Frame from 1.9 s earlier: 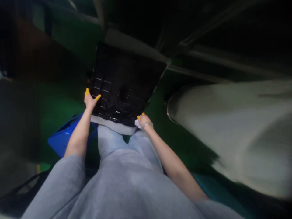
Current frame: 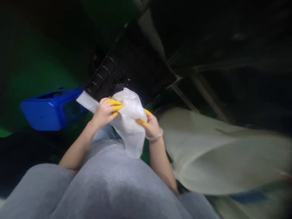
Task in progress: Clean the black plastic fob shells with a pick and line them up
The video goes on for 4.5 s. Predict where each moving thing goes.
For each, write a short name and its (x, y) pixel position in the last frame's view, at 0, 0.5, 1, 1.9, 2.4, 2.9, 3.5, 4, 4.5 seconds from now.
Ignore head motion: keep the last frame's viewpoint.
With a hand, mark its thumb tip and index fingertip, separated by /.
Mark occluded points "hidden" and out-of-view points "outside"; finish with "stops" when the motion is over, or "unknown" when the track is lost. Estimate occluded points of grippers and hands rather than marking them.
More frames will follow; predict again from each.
thin white liner sheet: (130, 119) (132, 116) (126, 97) (125, 94) (99, 8) outside (95, 84) (119, 93) (125, 94)
left hand: (119, 111)/(123, 109) (109, 101)/(110, 103) (109, 101)/(113, 94) (64, 88)/(63, 86) unknown
right hand: (137, 120)/(137, 110) (150, 106)/(148, 109) (148, 106)/(146, 108) (185, 76)/(186, 75) outside unknown

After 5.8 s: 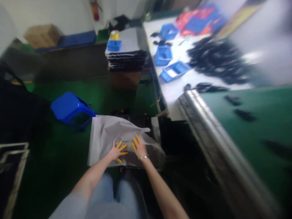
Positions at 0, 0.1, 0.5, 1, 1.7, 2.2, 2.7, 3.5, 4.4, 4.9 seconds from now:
thin white liner sheet: (127, 141) (127, 141) (129, 139) (125, 137) (125, 135) (125, 137) (126, 136) (124, 136) stops
left hand: (122, 163)/(129, 153) (123, 164)/(129, 153) (125, 163)/(130, 152) (110, 143)/(109, 136) (109, 148)/(107, 138) (98, 143)/(95, 140) (97, 145)/(100, 143) (100, 144)/(100, 144) (102, 148)/(102, 147) (105, 149)/(106, 149)
right hand: (134, 144)/(134, 139) (135, 137)/(136, 132) (137, 125)/(143, 122) (138, 126)/(145, 121) (139, 132)/(145, 123) (140, 133)/(145, 127) (144, 136)/(149, 128) (144, 134)/(151, 131) stops

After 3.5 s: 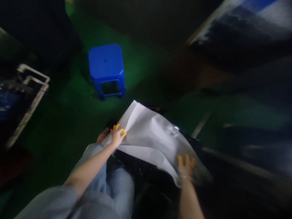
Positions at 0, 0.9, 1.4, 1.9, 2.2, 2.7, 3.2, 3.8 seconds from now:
left hand: (124, 133)/(124, 132) (124, 138)/(124, 136) (130, 144)/(131, 144) (126, 139)/(126, 140) (120, 138)/(121, 135) (126, 138)/(126, 138) (130, 142)/(130, 136) (124, 134)/(125, 133)

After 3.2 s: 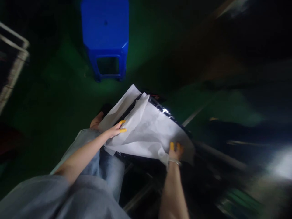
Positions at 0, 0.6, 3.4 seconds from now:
left hand: (126, 130)/(126, 123) (120, 120)/(121, 120) (114, 143)/(113, 138)
right hand: (172, 143)/(176, 143) (169, 142)/(176, 143) (163, 140)/(176, 142)

